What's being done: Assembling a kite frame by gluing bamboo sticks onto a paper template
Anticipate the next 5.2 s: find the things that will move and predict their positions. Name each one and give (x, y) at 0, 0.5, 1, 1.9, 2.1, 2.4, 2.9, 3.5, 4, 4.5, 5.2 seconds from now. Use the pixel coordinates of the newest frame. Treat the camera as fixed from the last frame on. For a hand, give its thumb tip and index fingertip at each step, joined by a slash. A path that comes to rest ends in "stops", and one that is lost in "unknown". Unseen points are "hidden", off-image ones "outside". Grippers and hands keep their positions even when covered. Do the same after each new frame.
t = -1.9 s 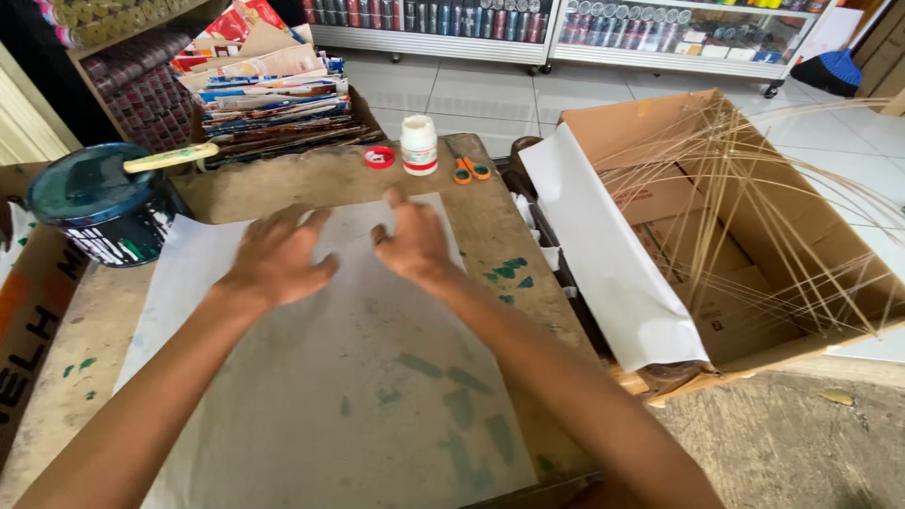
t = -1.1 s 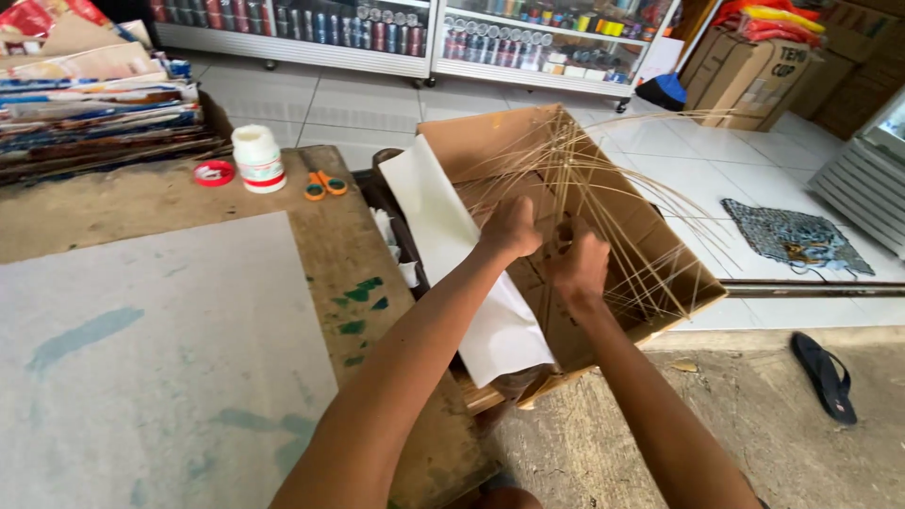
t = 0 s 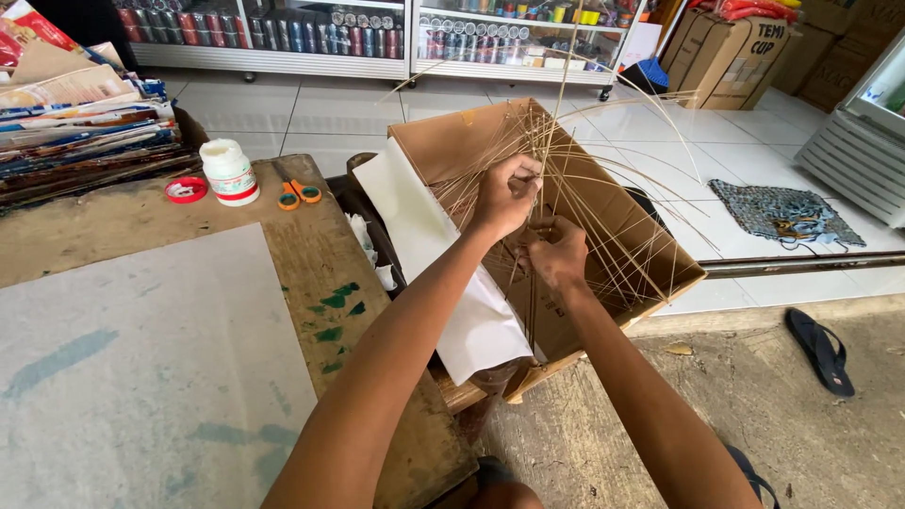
bamboo kite frame with string: (547, 144) (541, 134) (536, 108) (517, 91) (491, 77) (426, 63) (150, 163) (5, 355) (14, 350) (34, 339) (35, 348)
left hand: (539, 181)/(543, 170) (532, 164)/(536, 150) (534, 114)/(541, 103) (515, 92)/(522, 79) (491, 78)/(497, 66) (428, 59)/(432, 48) (167, 155)/(166, 144) (4, 322)/(26, 290) outside/(6, 310) (31, 350)/(39, 325) (36, 359)/(46, 334)
right hand: (525, 237)/(524, 227) (520, 228)/(520, 217) (513, 236)/(508, 227) (513, 233)/(512, 219) (494, 222)/(485, 209) (423, 199)/(427, 182) (174, 263)/(164, 242) outside/(15, 394) (15, 311)/(31, 279) (21, 321)/(35, 290) (17, 335)/(40, 297)

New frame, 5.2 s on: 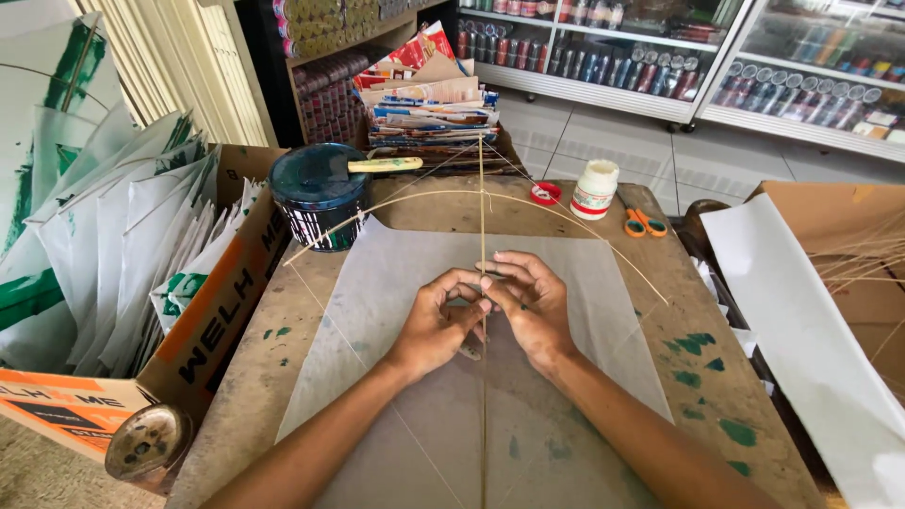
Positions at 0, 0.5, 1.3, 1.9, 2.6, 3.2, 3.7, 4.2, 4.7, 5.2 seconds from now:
bamboo kite frame with string: (484, 294) (483, 294) (481, 295) (480, 298) (479, 305) (479, 306) (486, 315) (517, 341) (576, 385) (563, 386)
left hand: (488, 303)/(491, 286) (488, 304)/(489, 286) (485, 303)/(488, 286) (483, 300)/(483, 284) (483, 302)/(483, 285) (481, 296)/(480, 281) (427, 278)/(431, 270) (376, 253)/(385, 248) (427, 290)/(435, 288) (421, 292)/(427, 287)
right hand: (479, 281)/(492, 257) (481, 283)/(494, 257) (477, 282)/(491, 257) (478, 280)/(491, 257) (477, 284)/(490, 258) (480, 284)/(491, 257) (485, 284)/(496, 257) (518, 310)/(519, 278) (457, 295)/(449, 270) (457, 286)/(437, 260)

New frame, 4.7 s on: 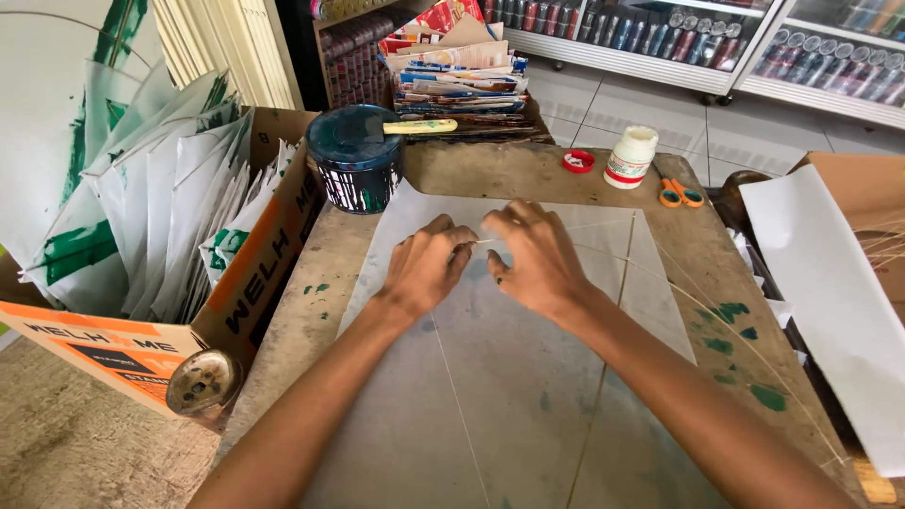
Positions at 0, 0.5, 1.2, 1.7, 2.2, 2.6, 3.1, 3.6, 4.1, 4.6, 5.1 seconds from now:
bamboo kite frame with string: (611, 346) (598, 348) (606, 343) (605, 344) (606, 346) (605, 345) (604, 345) (601, 344) (596, 340) (584, 333) (554, 333)
left hand: (465, 251)/(472, 250) (458, 254)/(464, 249) (444, 250)/(447, 245) (438, 245)/(438, 251) (443, 256)/(441, 249) (442, 252)/(441, 249) (439, 254)/(440, 250) (438, 256)/(439, 251) (436, 256)/(435, 249) (418, 254)/(419, 244) (445, 261)/(443, 249)
right hand: (494, 258)/(487, 232) (493, 248)/(475, 222) (504, 244)/(489, 217) (507, 241)/(490, 214) (506, 240)/(490, 213) (503, 241)/(488, 217) (502, 240)/(482, 213) (499, 240)/(481, 211) (502, 243)/(486, 208) (571, 223)/(579, 204) (561, 231)/(566, 208)

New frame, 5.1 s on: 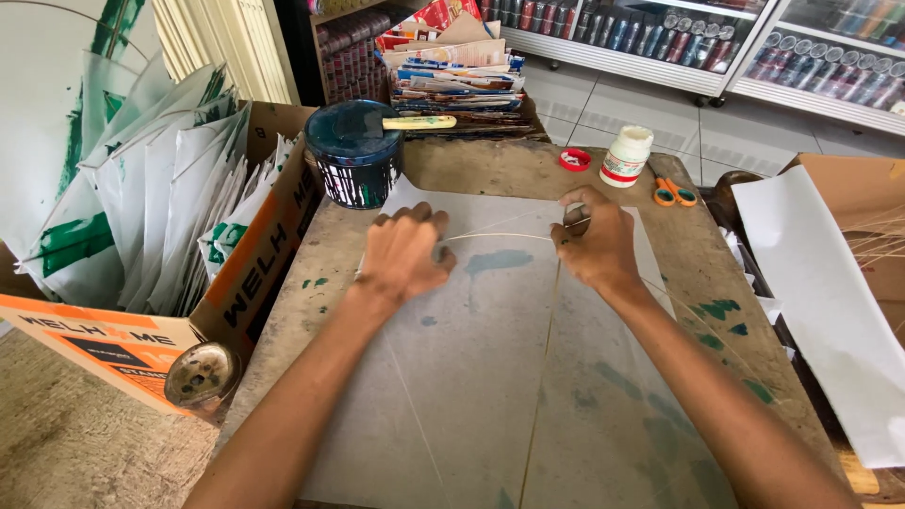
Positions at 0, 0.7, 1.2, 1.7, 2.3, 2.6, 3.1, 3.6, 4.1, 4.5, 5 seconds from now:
left hand: (441, 256)/(438, 244) (539, 185)/(533, 164) (530, 181)/(530, 185) (532, 182)/(520, 190) (535, 180)/(521, 178) (531, 181)/(518, 179) (534, 185)/(526, 188) (525, 192)/(531, 190) (528, 189)/(530, 189) (544, 189)/(539, 180) (536, 185)/(545, 176)
right hand: (556, 227)/(561, 205) (528, 222)/(550, 200) stops

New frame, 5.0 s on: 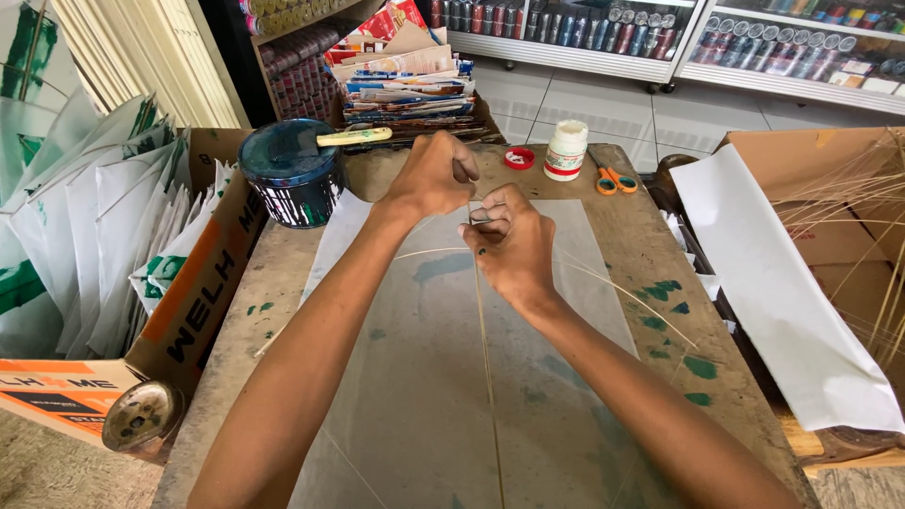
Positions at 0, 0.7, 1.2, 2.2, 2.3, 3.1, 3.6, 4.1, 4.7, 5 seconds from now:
bamboo kite frame with string: (484, 331) (488, 331) (489, 330) (470, 319) (468, 320) (455, 325) (449, 316) (456, 322) stops
left hand: (471, 190)/(479, 179) (466, 189)/(467, 177) (463, 189)/(466, 177) (448, 181)/(451, 168) (447, 180)/(450, 166) (457, 234)/(454, 218) (448, 219)/(446, 205) (456, 222)/(452, 209) (493, 216)/(489, 196) (552, 181)/(538, 135)
right hand: (463, 230)/(483, 209) (467, 226)/(483, 207) (465, 228)/(482, 207) (481, 238)/(472, 206) (481, 240)/(472, 205) (499, 237)/(495, 194) (543, 245)/(543, 199) (545, 249)/(539, 210) (570, 216)/(576, 188) (588, 181)/(604, 133)

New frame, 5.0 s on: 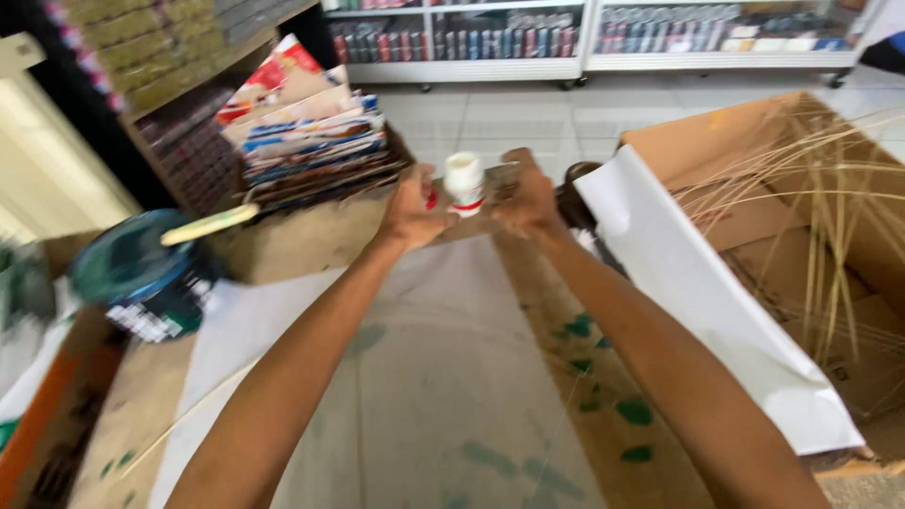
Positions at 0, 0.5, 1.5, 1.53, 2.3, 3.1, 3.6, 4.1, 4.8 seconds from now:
bamboo kite frame with string: (358, 417) (358, 417) (358, 417) (358, 417) (358, 417) (361, 434) (360, 429) (346, 413) (337, 380)
white glue jar with red label: (464, 184) (457, 197) (449, 248) (449, 251) (454, 266) (444, 269) stops
left hand: (456, 219)/(433, 172) (474, 220)/(447, 186) (460, 279)/(435, 236) (461, 283)/(437, 240) (465, 302)/(427, 234) (338, 329)/(340, 326) (327, 338)/(337, 340) (322, 324)/(334, 322) (328, 289)/(329, 291)
right hand: (494, 212)/(499, 160) (468, 233)/(478, 159) (457, 293)/(477, 204) (456, 295)/(477, 207) (464, 298)/(484, 215) (350, 379)/(363, 333) (340, 380)/(360, 331) (335, 361)/(354, 310) (322, 325)/(348, 281)

